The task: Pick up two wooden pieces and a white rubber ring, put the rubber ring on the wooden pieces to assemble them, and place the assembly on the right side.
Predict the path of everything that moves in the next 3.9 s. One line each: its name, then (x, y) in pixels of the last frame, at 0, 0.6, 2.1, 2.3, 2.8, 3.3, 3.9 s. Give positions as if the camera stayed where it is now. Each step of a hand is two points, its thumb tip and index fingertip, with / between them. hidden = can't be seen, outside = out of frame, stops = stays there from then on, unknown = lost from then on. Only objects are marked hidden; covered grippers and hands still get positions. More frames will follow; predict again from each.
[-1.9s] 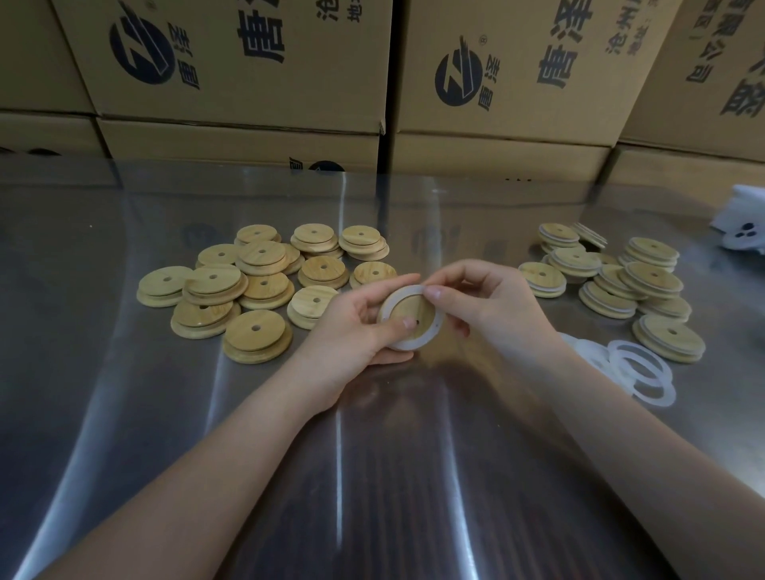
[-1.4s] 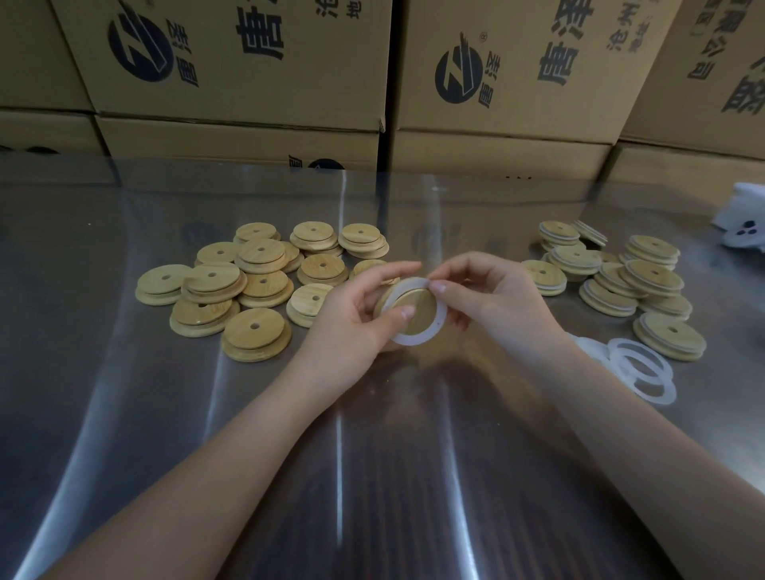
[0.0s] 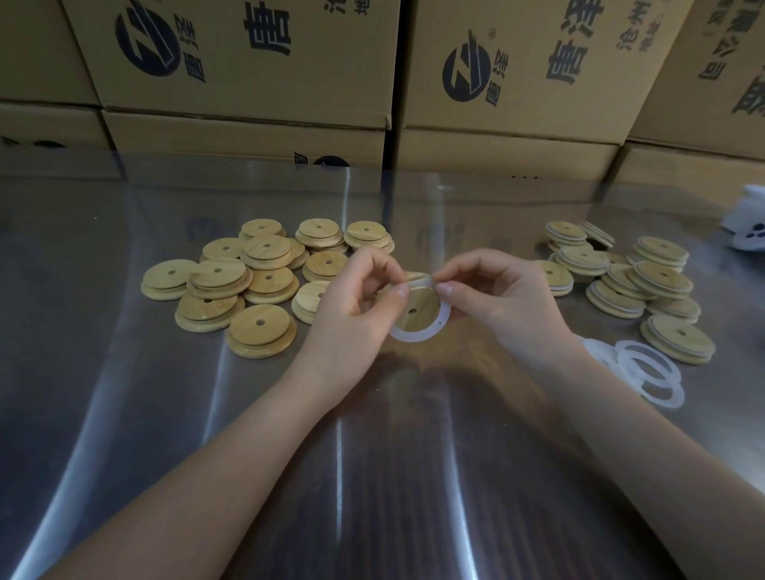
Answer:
round wooden lid: (414, 305) (412, 305) (401, 294) (396, 297) (397, 285) stops
white rubber ring: (417, 309) (417, 313) (402, 289) (399, 302) (401, 295) stops
left hand: (405, 288)/(405, 289) (395, 296)/(391, 291) (394, 285)/(400, 245) (410, 301)/(408, 270) (405, 302)/(398, 278) (405, 301)/(417, 264) (398, 310)/(408, 281)

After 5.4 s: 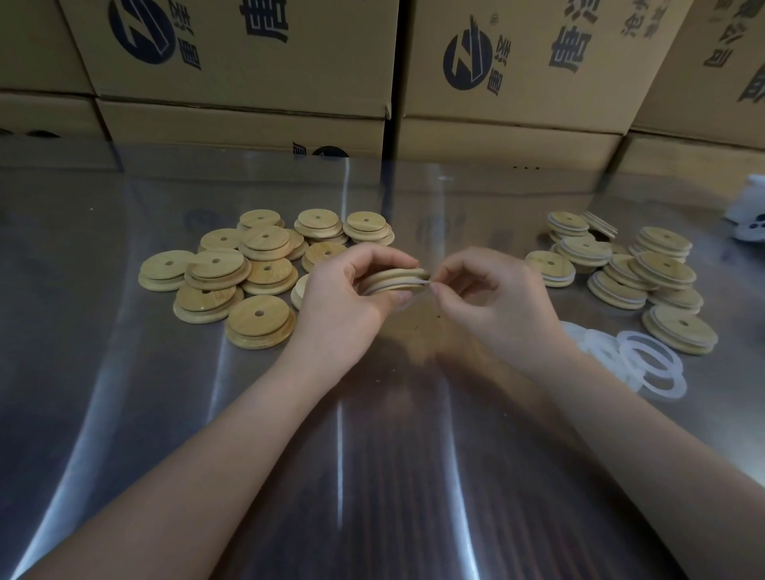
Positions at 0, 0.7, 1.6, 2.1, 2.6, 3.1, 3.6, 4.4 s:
left hand: (409, 294)/(418, 263) (415, 295)/(427, 264) (405, 280)/(412, 249) (411, 283)/(417, 244) (407, 288)/(412, 258) (415, 298)/(418, 267) (411, 286)/(411, 256) (411, 288)/(420, 262)

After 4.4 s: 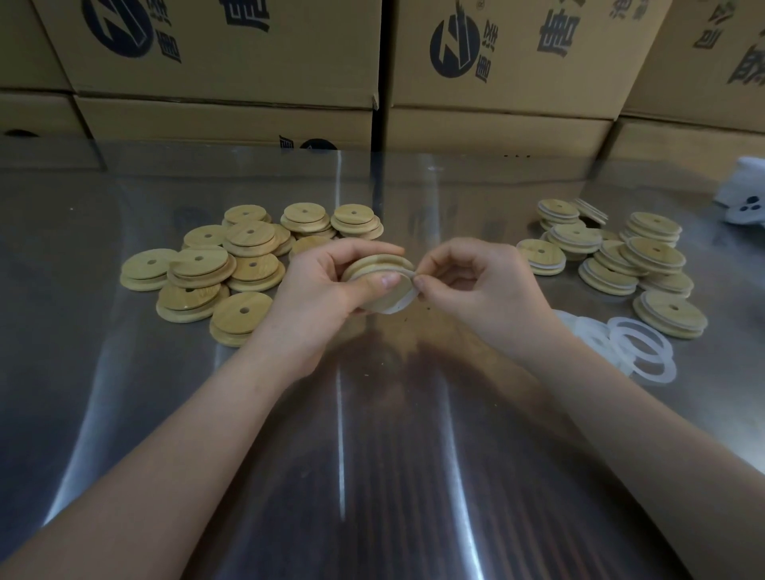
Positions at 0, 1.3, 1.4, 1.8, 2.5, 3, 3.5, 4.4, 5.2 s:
round wooden lid: (378, 279) (382, 277) (381, 273) (380, 282) (382, 291) (385, 296) (384, 297) (391, 308) (399, 264)
white rubber ring: (384, 288) (387, 283) (387, 281) (385, 288) (383, 291) (386, 296) (385, 297) (391, 308) (399, 264)
left hand: (398, 280)/(406, 253) (397, 275)/(400, 252) (399, 278)/(402, 254) (391, 273)/(398, 252) (391, 279)/(398, 262) (395, 280)/(404, 272) (397, 284)/(402, 267) (405, 289)/(406, 276) (372, 246)/(399, 247)
right hand: (416, 282)/(418, 282) (412, 272)/(417, 275) (412, 273)/(415, 275) (417, 276)/(420, 283) (411, 277)/(414, 280) (411, 274)/(413, 279) (415, 274)/(417, 283) (419, 265)/(415, 275) (431, 259)/(429, 276)

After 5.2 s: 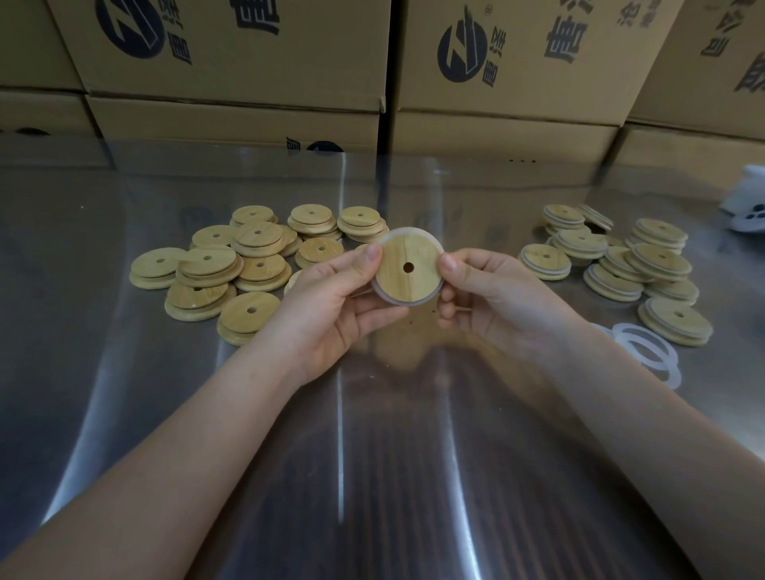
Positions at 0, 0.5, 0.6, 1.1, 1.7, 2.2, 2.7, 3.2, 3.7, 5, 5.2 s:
round wooden lid: (408, 267) (403, 270) (406, 273) (477, 237) (546, 251) stops
white rubber ring: (408, 267) (403, 270) (406, 273) (476, 240) (546, 254) stops
round wooden lid: (292, 285) (292, 285) (292, 285) (292, 285) (292, 285) (292, 285) (292, 285) (310, 286) (322, 287) (350, 294) (353, 289)
left hand: (381, 248)/(406, 250) (378, 248)/(400, 249) (382, 251)/(403, 252) (401, 284)/(413, 277) (406, 297)/(422, 292) (405, 301)/(422, 299) (387, 291)/(409, 290) (344, 271)/(361, 263) (331, 295)/(321, 265) (387, 311)/(361, 262) (395, 308)/(360, 257)
right hand: (438, 262)/(436, 279) (430, 264)/(416, 252) (427, 269)/(415, 249) (496, 238)/(489, 223) (547, 256)/(553, 243) (548, 253)/(557, 243) (555, 261)/(557, 244) (529, 277)/(510, 285) (529, 316)/(511, 319) (467, 278)/(448, 272) (463, 275)/(456, 277)

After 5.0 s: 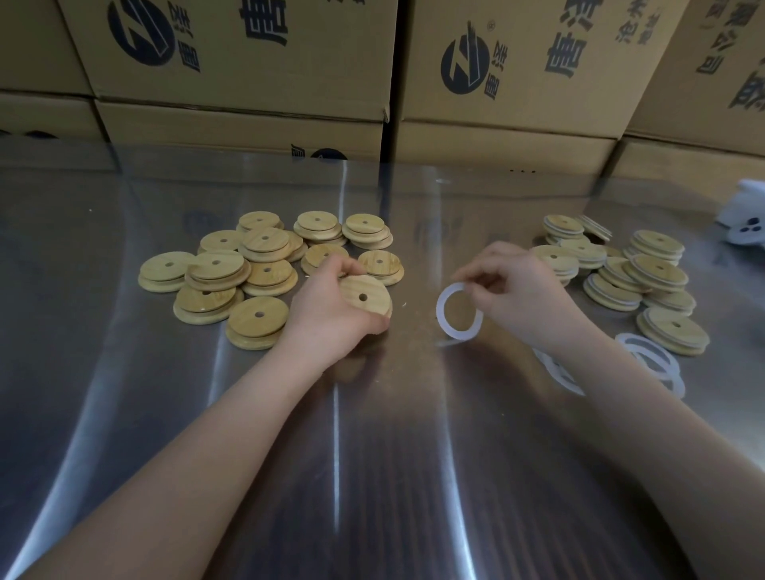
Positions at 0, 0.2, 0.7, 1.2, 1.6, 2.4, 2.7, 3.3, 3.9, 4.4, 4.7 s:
round wooden lid: (362, 300) (365, 295) (379, 305) (407, 309) (419, 320) (418, 307) (418, 308) (417, 309) (416, 294) (413, 287) (409, 289)
white rubber ring: (459, 311) (454, 305) (439, 301) (418, 316) (419, 316) (420, 304) (420, 306) (420, 306) (421, 301) (418, 304) (416, 307)
left hand: (392, 317)/(367, 269) (400, 314)/(366, 264) (391, 276)/(388, 279) (427, 319)/(416, 284) (421, 319)/(428, 279) (410, 280)/(412, 284) (402, 276)/(402, 282) (404, 283)/(396, 287) (411, 292)/(401, 291) (407, 296)/(398, 297) (396, 301)/(384, 297)
right hand: (470, 286)/(452, 280) (466, 283)/(460, 285) (450, 274)/(451, 276) (429, 289)/(433, 293) (427, 286)/(433, 290) (435, 279)/(439, 285) (433, 280)/(438, 285) (436, 283)/(436, 286) (438, 276)/(441, 278) (440, 276)/(438, 276) (435, 282)/(432, 283)

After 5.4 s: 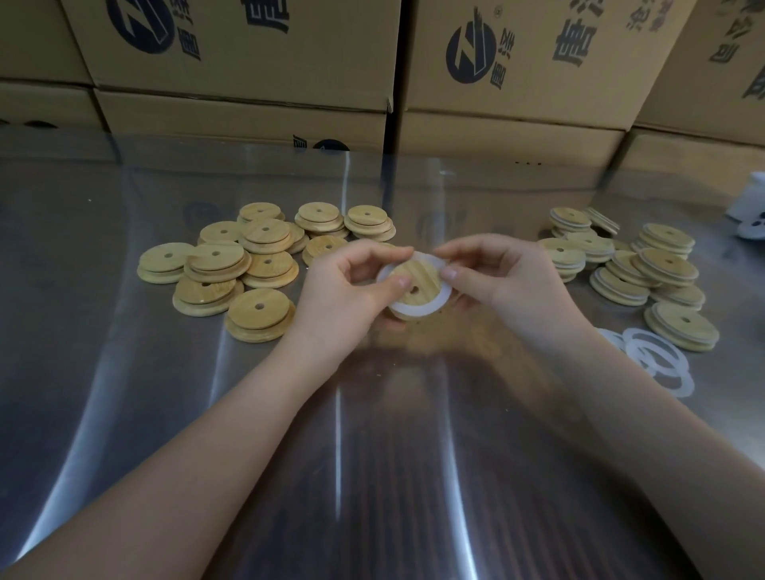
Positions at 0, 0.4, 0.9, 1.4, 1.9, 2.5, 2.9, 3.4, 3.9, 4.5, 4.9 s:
round wooden lid: (414, 289) (412, 282) (395, 285) (400, 277) (400, 277) (396, 280) (391, 279) (394, 277) (395, 285) (391, 276) (392, 273)
white rubber ring: (414, 285) (414, 277) (397, 291) (405, 293) (405, 290) (401, 293) (396, 293) (400, 290) (398, 296) (394, 286) (396, 286)
left hand: (410, 281)/(415, 256) (402, 275)/(406, 248) (414, 285)/(413, 266) (413, 285)/(392, 268) (407, 285)/(411, 253) (411, 293)/(412, 257) (413, 282)/(404, 259) (414, 279)/(401, 265) (416, 297)/(407, 276) (417, 284)/(416, 260) (412, 278)/(407, 256)
right hand: (439, 270)/(435, 257) (444, 269)/(437, 262) (426, 284)/(412, 262) (426, 277)/(432, 275) (436, 268)/(432, 274) (428, 276)/(433, 277) (419, 281)/(423, 277) (429, 277)/(430, 278) (431, 287)/(431, 289) (418, 286)/(425, 280) (425, 279)/(427, 279)

